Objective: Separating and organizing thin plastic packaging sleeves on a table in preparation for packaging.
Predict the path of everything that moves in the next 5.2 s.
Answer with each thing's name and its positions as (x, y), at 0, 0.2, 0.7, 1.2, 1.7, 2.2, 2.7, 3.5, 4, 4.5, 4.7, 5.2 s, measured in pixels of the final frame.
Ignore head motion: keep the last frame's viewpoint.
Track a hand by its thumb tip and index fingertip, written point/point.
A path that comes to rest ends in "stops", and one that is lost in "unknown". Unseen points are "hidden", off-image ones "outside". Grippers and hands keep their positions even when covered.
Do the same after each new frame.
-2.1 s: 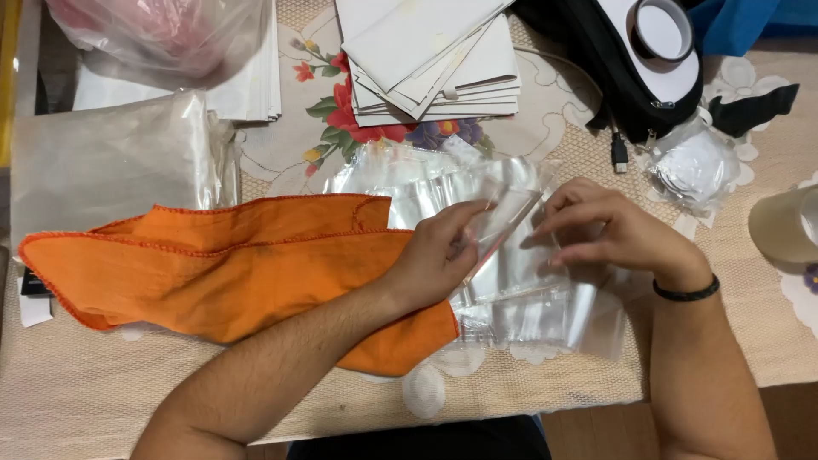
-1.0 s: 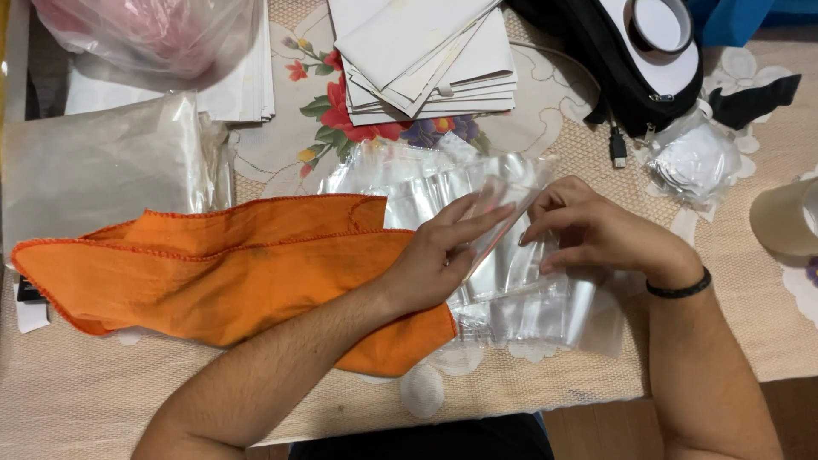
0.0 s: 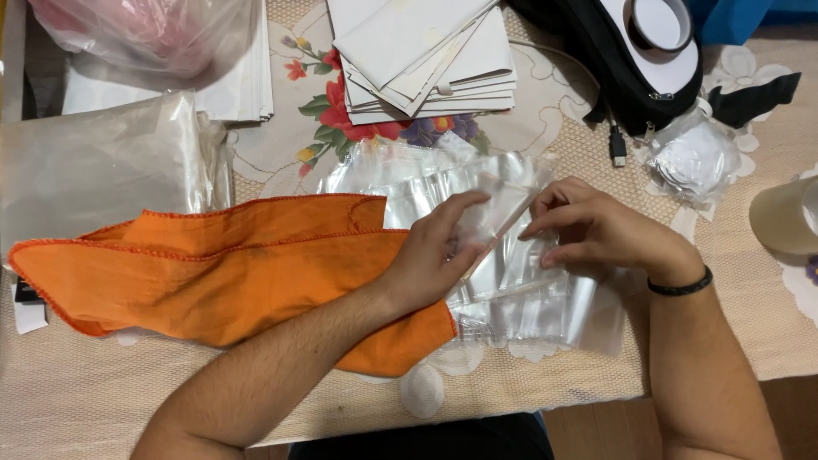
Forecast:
left hand: (478, 246)/(488, 196) (472, 244)/(508, 222) (473, 252)/(496, 193) (491, 262)/(503, 244) (470, 265)/(498, 221) (478, 260)/(499, 206) (499, 272)/(509, 229) (469, 228)/(490, 181) (497, 258)/(492, 235) (464, 246)/(477, 213) (469, 242)/(492, 237) (506, 289)/(494, 247)
right hand: (540, 264)/(530, 239) (526, 251)/(524, 241) (543, 227)/(546, 195) (538, 230)/(531, 227) (555, 224)/(549, 212) (534, 246)/(519, 234) (525, 212)/(523, 217) (543, 259)/(534, 251) (527, 248)/(526, 240) (546, 263)/(534, 235) (537, 261)/(526, 237) (521, 226)/(522, 219)

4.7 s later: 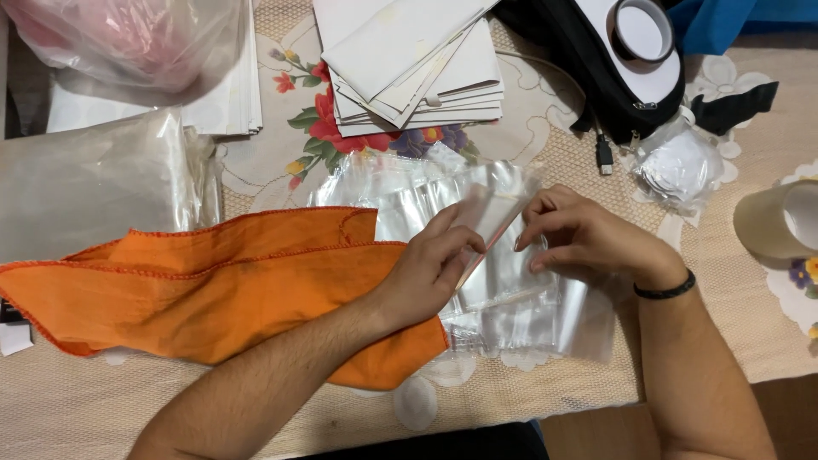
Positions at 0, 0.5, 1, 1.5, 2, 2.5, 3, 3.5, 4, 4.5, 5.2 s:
left hand: (460, 254)/(483, 249) (497, 300)/(484, 258) (479, 266)/(474, 266) (467, 255)/(471, 217) (494, 282)/(480, 211) (473, 267)/(503, 260) (498, 300)/(496, 243) (475, 265)/(478, 260) (481, 268)/(472, 262) (480, 254)/(487, 226) (475, 257)/(493, 238)
right hand: (528, 271)/(516, 247) (511, 236)/(512, 229) (530, 256)/(530, 243) (515, 269)/(513, 261) (512, 230)/(505, 229) (546, 286)/(522, 251) (521, 246)/(521, 238) (539, 224)/(523, 207) (512, 243)/(521, 209) (515, 223)/(522, 219) (529, 261)/(520, 256)

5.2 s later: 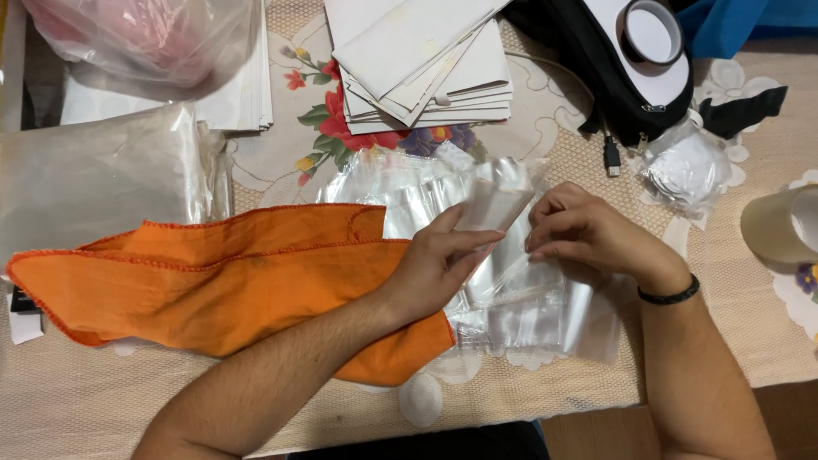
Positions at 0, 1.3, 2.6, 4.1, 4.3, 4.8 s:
left hand: (482, 254)/(502, 235) (494, 272)/(493, 257) (500, 267)/(494, 252) (479, 250)/(490, 197) (491, 264)/(498, 242) (484, 256)/(478, 260)
right hand: (536, 259)/(527, 254) (523, 226)/(518, 228) (520, 220)/(523, 212) (534, 271)/(528, 250) (524, 256)/(519, 249) (554, 259)/(541, 241)

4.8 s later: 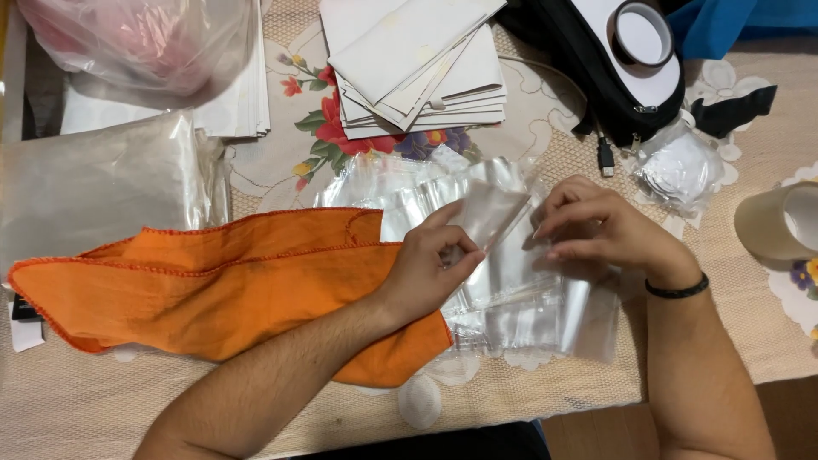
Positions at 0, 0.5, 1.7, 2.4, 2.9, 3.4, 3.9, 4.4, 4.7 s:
left hand: (480, 256)/(475, 261) (505, 280)/(490, 251) (484, 265)/(484, 260) (507, 291)/(490, 255) (475, 249)/(473, 242) (506, 289)/(492, 251) (485, 264)/(482, 258) (482, 251)/(494, 241) (493, 281)/(490, 258)
right hand: (549, 259)/(537, 241) (520, 244)/(516, 239) (542, 210)/(528, 209) (525, 235)/(520, 231) (541, 260)/(531, 240) (524, 239)/(520, 234) (537, 228)/(539, 206) (531, 254)/(522, 250) (535, 223)/(525, 223)

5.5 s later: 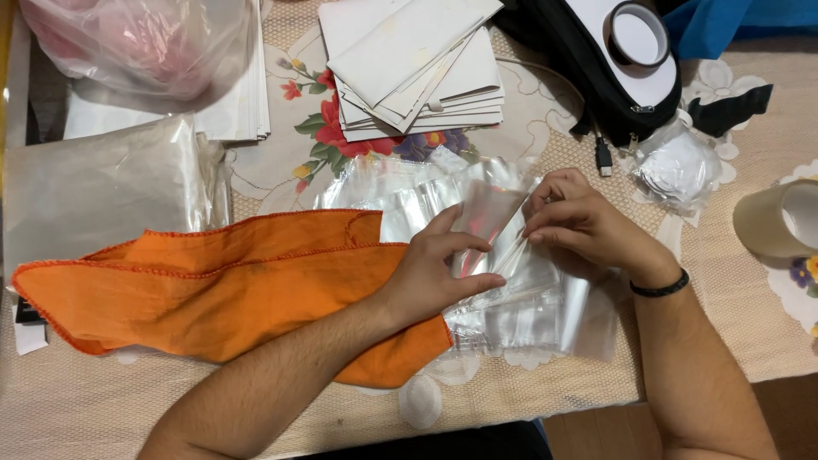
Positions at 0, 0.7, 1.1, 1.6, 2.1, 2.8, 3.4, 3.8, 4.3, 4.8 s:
left hand: (502, 281)/(490, 248) (479, 264)/(479, 262) (483, 259)/(471, 259) (469, 240)/(492, 218) (480, 262)/(481, 256) (505, 288)/(490, 263) (477, 251)/(481, 202) (500, 282)/(488, 257) (469, 253)/(473, 231) (504, 293)/(490, 259)
right hand: (528, 242)/(524, 234) (538, 223)/(520, 202) (527, 235)/(531, 226) (530, 229)/(529, 225) (531, 243)/(534, 218) (522, 239)/(516, 232) (538, 269)/(525, 245) (525, 230)/(521, 226) (535, 272)/(522, 246) (524, 240)/(518, 234)

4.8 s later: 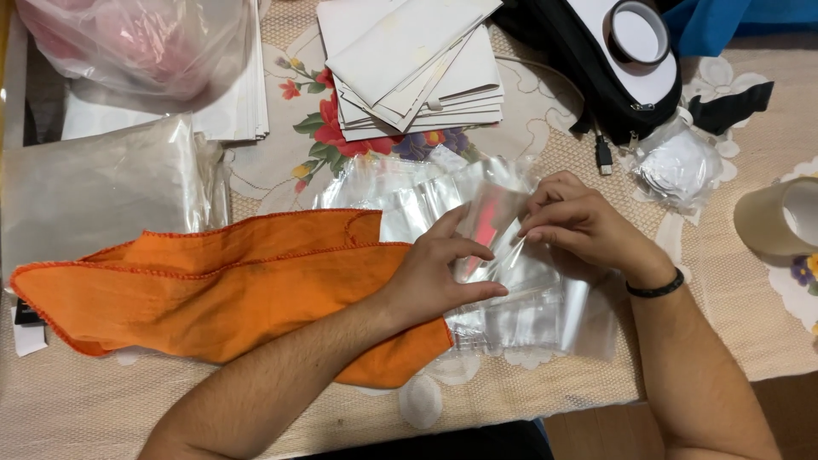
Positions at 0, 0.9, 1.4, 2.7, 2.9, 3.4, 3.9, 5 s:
left hand: (504, 292)/(490, 258) (487, 252)/(468, 255) (487, 265)/(489, 258) (486, 265)/(483, 261) (479, 254)/(484, 226) (506, 287)/(493, 260) (484, 264)/(482, 260) (485, 272)/(489, 251)
right hand: (524, 239)/(518, 233) (526, 242)/(527, 230) (522, 221)/(521, 215) (540, 244)/(542, 224) (537, 276)/(521, 253) (525, 239)/(521, 232) (529, 261)/(527, 246) (516, 231)/(512, 226)

